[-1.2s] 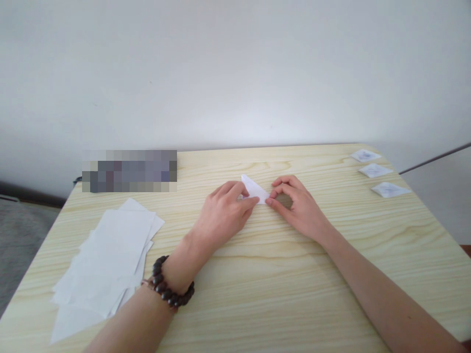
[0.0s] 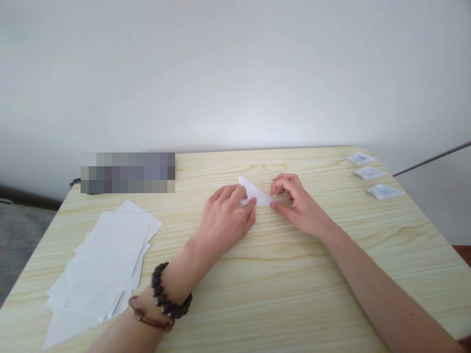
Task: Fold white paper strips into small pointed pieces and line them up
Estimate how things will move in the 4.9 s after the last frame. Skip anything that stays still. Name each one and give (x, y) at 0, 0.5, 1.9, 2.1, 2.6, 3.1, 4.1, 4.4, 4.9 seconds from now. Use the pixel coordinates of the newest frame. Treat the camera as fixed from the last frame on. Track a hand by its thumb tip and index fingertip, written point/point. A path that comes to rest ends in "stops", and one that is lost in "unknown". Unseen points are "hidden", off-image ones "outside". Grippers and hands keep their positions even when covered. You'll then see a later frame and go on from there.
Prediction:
folded white paper piece: (253, 194) (256, 193) (256, 198) (256, 200) (255, 206) (256, 208) (258, 201) stops
left hand: (254, 208)/(254, 205) (256, 211)/(261, 202) (250, 204)/(248, 188) (250, 204)/(247, 190) (247, 202)/(250, 197) (248, 201)/(249, 202) (247, 201)/(244, 188) (247, 202)/(244, 192) (247, 202)/(244, 192)
right hand: (274, 202)/(272, 196) (267, 202)/(271, 195) (264, 202)/(261, 189) (263, 205)/(261, 193) (265, 204)/(263, 200) (267, 201)/(262, 200) (270, 197)/(265, 192) (270, 196)/(266, 193) (270, 197)/(264, 190)

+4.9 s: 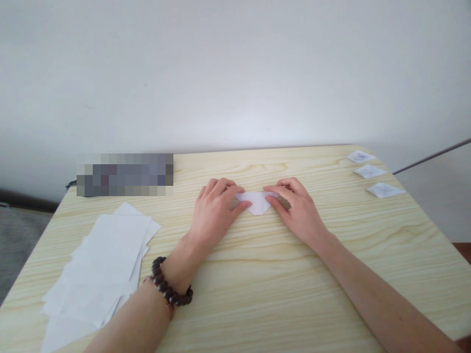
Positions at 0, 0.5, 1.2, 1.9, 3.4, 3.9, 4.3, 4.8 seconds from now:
left hand: (246, 203)/(243, 193) (246, 202)/(244, 194) (246, 200)/(250, 197) (241, 202)/(250, 200) (244, 203)/(246, 203) (246, 198)/(250, 199) (245, 193)/(248, 193) (255, 202)/(248, 174)
right hand: (270, 197)/(263, 190) (269, 199)/(258, 194) (268, 200)/(258, 199) (269, 202)/(260, 196) (265, 204)/(262, 201) (268, 201)/(263, 193) (275, 203)/(270, 190) (268, 208)/(267, 195)

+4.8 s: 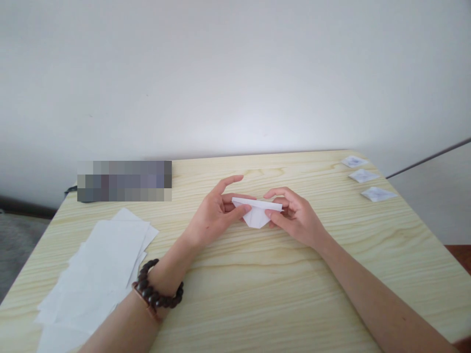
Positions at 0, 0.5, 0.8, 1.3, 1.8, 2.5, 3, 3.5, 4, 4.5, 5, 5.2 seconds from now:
folded white paper piece: (257, 212) (259, 214) (259, 216) (258, 211) (260, 205) (261, 204) (260, 205) (256, 216) (258, 201) stops
left hand: (253, 207)/(245, 180) (255, 211)/(251, 210) (255, 214)/(252, 208) (256, 210)/(253, 206) (252, 204)/(249, 201) (251, 201)/(250, 204) (249, 202)/(243, 211) (254, 209)/(251, 210) (246, 205)/(252, 206) (244, 207)/(246, 209) stops
right hand: (266, 213)/(265, 200) (269, 210)/(266, 212) (271, 213)/(266, 214) (267, 211)/(266, 204) (269, 203)/(269, 207) (273, 199)/(280, 215) (272, 199)/(270, 206) (264, 212)/(262, 216) (273, 204)/(263, 203) (267, 209)/(264, 210) (271, 206)/(266, 206) (272, 207)/(266, 208)

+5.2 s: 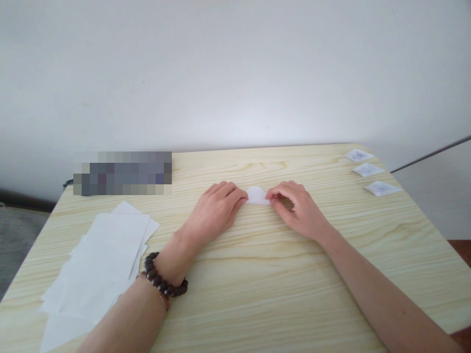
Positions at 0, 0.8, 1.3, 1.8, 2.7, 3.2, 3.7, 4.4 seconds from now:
right hand: (273, 200)/(267, 202) (271, 203)/(273, 207) (276, 205)/(276, 208) (278, 206)/(280, 210) (273, 197)/(279, 200) (272, 201)/(275, 202) (275, 202)/(277, 205) (274, 203)/(274, 197)

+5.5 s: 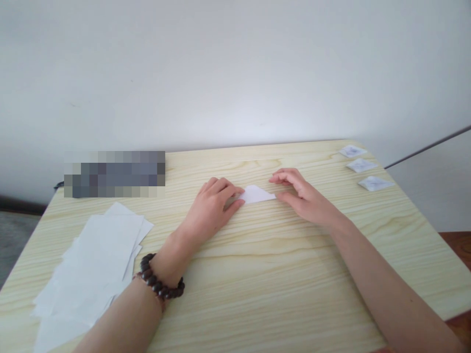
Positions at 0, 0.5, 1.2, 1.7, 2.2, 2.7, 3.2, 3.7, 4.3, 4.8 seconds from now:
folded white paper piece: (254, 194) (251, 195) (254, 199) (257, 196) (245, 203) (250, 207) (250, 221) (251, 217) (253, 210) (252, 194)
left hand: (242, 201)/(245, 194) (247, 204)/(247, 197) (243, 197)/(244, 200) (230, 190)/(235, 188) (234, 194)/(225, 216) (240, 201)/(227, 219) (247, 211)/(241, 222) (247, 208)/(242, 219) (241, 200)/(239, 215) (237, 194)/(245, 194)
right hand: (279, 194)/(270, 183) (261, 202)/(257, 196) (268, 198)/(261, 200) (272, 192)/(270, 196) (268, 193)/(270, 206) (265, 197)/(273, 209) (259, 214)/(266, 220) (260, 212)/(264, 218) (262, 203)/(261, 203) (266, 198)/(260, 193)

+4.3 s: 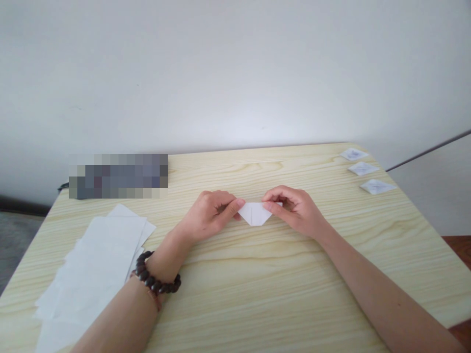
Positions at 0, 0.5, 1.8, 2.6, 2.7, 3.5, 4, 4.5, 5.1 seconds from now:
folded white paper piece: (255, 213) (255, 196) (250, 206) stops
left hand: (244, 202)/(241, 217) (240, 197)/(247, 196) (250, 210)/(257, 208) (252, 206)/(254, 204) (253, 207)/(255, 204) (252, 208)/(255, 206) (254, 209)/(258, 208) stops
right hand: (264, 205)/(264, 206) (269, 200)/(262, 195) (264, 209)/(265, 210) (265, 208)/(262, 210) (265, 207)/(261, 209) (262, 210)/(262, 211) (264, 209)/(263, 210) (262, 209)/(263, 207) (263, 209)/(262, 204)

